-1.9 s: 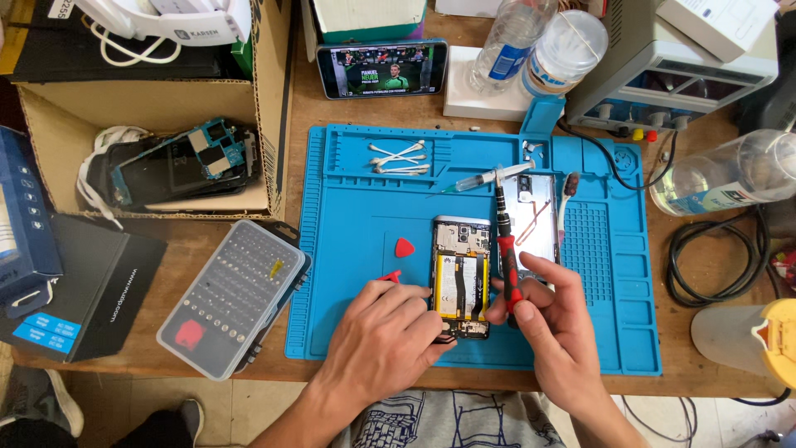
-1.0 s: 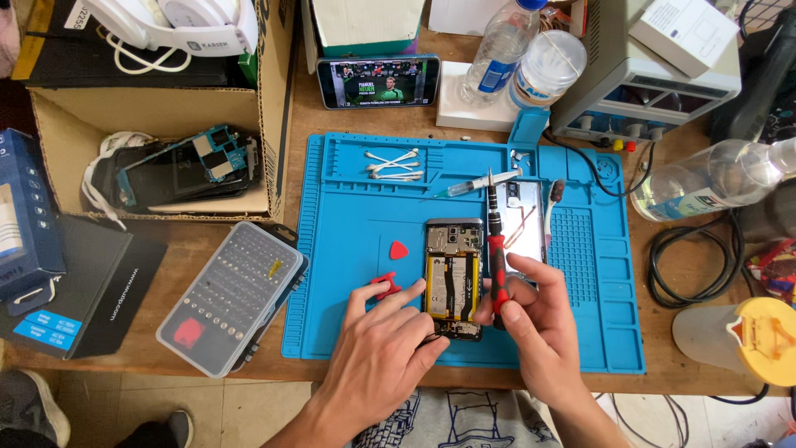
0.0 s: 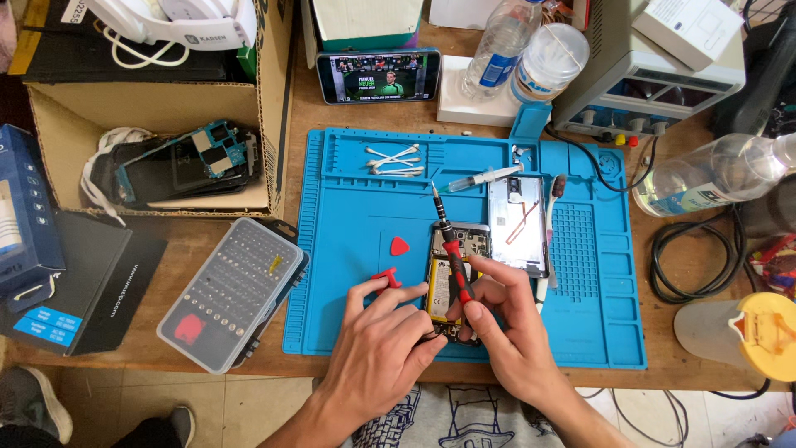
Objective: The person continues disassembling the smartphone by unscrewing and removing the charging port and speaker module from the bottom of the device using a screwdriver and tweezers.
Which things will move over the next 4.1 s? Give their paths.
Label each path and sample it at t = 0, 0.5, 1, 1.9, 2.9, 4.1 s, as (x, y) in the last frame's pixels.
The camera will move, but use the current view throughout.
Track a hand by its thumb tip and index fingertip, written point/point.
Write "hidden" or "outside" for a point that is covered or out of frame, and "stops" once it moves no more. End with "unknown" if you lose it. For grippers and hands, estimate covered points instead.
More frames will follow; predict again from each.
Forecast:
red and black screwdriver: (455, 264) (450, 281) (461, 297) (486, 266) (492, 266) (528, 304)
opened smartphone with yellow-edged battery: (456, 281) (453, 298) (456, 291) (449, 290) (452, 293) (458, 299)
left hand: (446, 338)/(419, 353) (439, 343)/(414, 355) (442, 344)/(419, 351) (437, 340)/(415, 348) (434, 337)/(414, 347) (361, 276)/(361, 235)
right hand: (473, 312)/(472, 269) (477, 333)/(471, 286) (493, 358)/(486, 309) (510, 326)/(506, 285) (516, 325)/(509, 281) (562, 337)/(558, 293)

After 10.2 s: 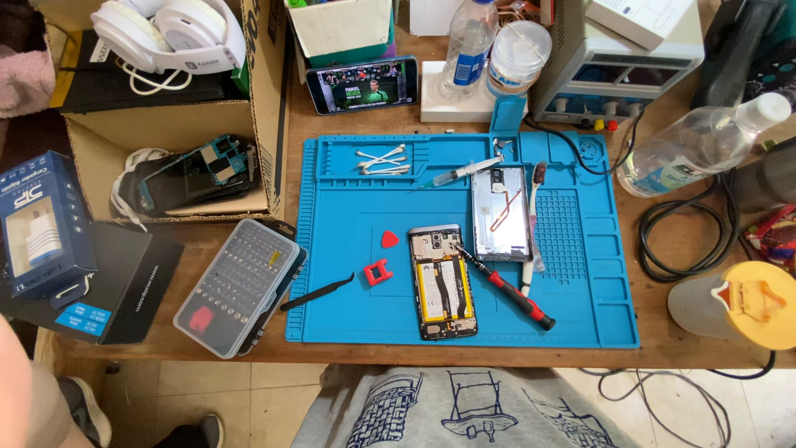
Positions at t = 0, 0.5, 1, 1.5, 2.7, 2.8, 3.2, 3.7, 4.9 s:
red and black screwdriver: (505, 287) (505, 287) (505, 287) (505, 287) (542, 243) (533, 235) (480, 228) stops

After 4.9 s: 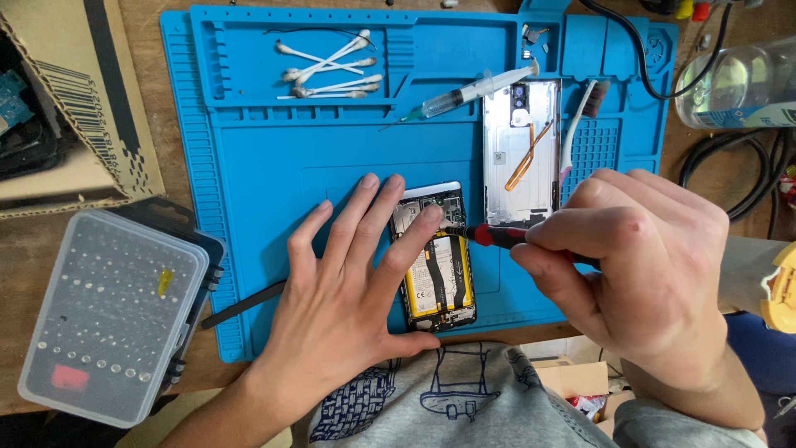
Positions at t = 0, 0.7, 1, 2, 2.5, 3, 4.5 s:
red and black screwdriver: (510, 236) (501, 240) (487, 247) (493, 272) (504, 276) (515, 280) (527, 251)
left hand: (435, 356)/(436, 218) (435, 353)/(436, 217) (434, 354)/(436, 217) (517, 296)/(459, 246) (502, 281)/(504, 237) (497, 278)/(473, 257) (495, 273)/(499, 225)
right hand: (520, 256)/(551, 230) (513, 258)/(533, 242) (499, 266)/(514, 249) (507, 254)/(470, 228) (486, 270)/(458, 190) (486, 252)/(460, 215) (502, 255)/(499, 214)

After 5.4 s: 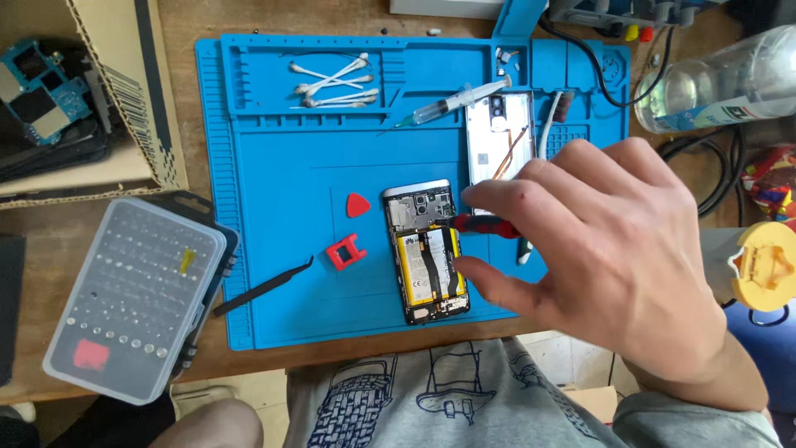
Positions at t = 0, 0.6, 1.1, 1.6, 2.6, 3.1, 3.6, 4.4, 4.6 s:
red and black screwdriver: (488, 225) (497, 227) (468, 219) (490, 226) (523, 218) (526, 213) (528, 211) (558, 202) (559, 199)
black curved tweezers: (264, 287) (264, 287) (264, 287) (264, 287) (286, 283) (315, 288) (329, 294) (314, 276) (301, 273)
right hand: (464, 265)/(487, 207) (490, 236)/(490, 212) (472, 225)/(493, 217) (484, 248)/(486, 212) (495, 230)/(517, 208) (497, 224)/(523, 198) (504, 222)/(526, 193) (535, 213)/(559, 180) (536, 210)/(556, 177)

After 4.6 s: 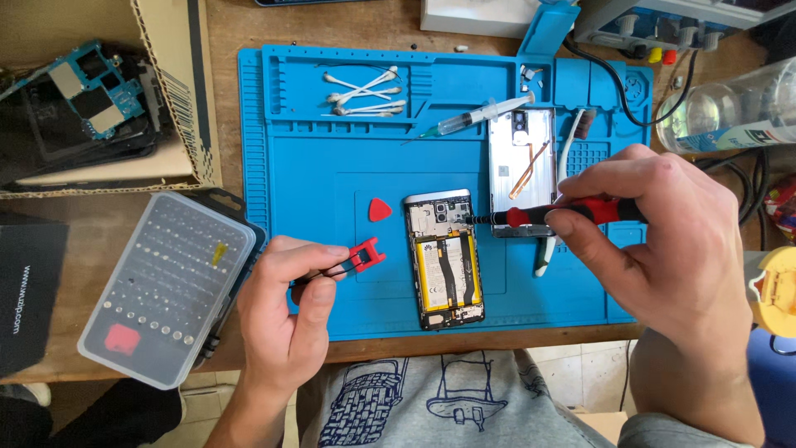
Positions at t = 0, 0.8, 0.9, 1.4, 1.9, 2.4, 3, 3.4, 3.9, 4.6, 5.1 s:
red and black screwdriver: (575, 213) (581, 236) (592, 246) (586, 254) (578, 256) (581, 256) (574, 244) (572, 246) (610, 262) (592, 283) (560, 302)
black curved tweezers: (326, 271) (372, 270) (379, 272) (387, 281) (389, 283) (390, 280) (331, 263) (331, 266) (399, 330) (412, 274) (414, 266)
left hand: (324, 284)/(336, 262) (384, 271)/(382, 257) (390, 272)/(390, 259) (396, 284)/(394, 270) (396, 287)/(395, 273) (387, 284)/(390, 275) (322, 257)/(319, 272) (325, 263)/(323, 263) (402, 328)/(397, 324) (424, 277)/(418, 274) (431, 270)/(426, 259)
right hand: (552, 222)/(573, 191) (593, 246)/(611, 205) (605, 253)/(616, 218) (599, 265)/(611, 228) (592, 271)/(601, 229) (596, 270)/(614, 227) (596, 249)/(626, 212) (597, 250)/(625, 213) (619, 276)/(666, 247) (593, 295)/(690, 285) (555, 316)/(637, 299)

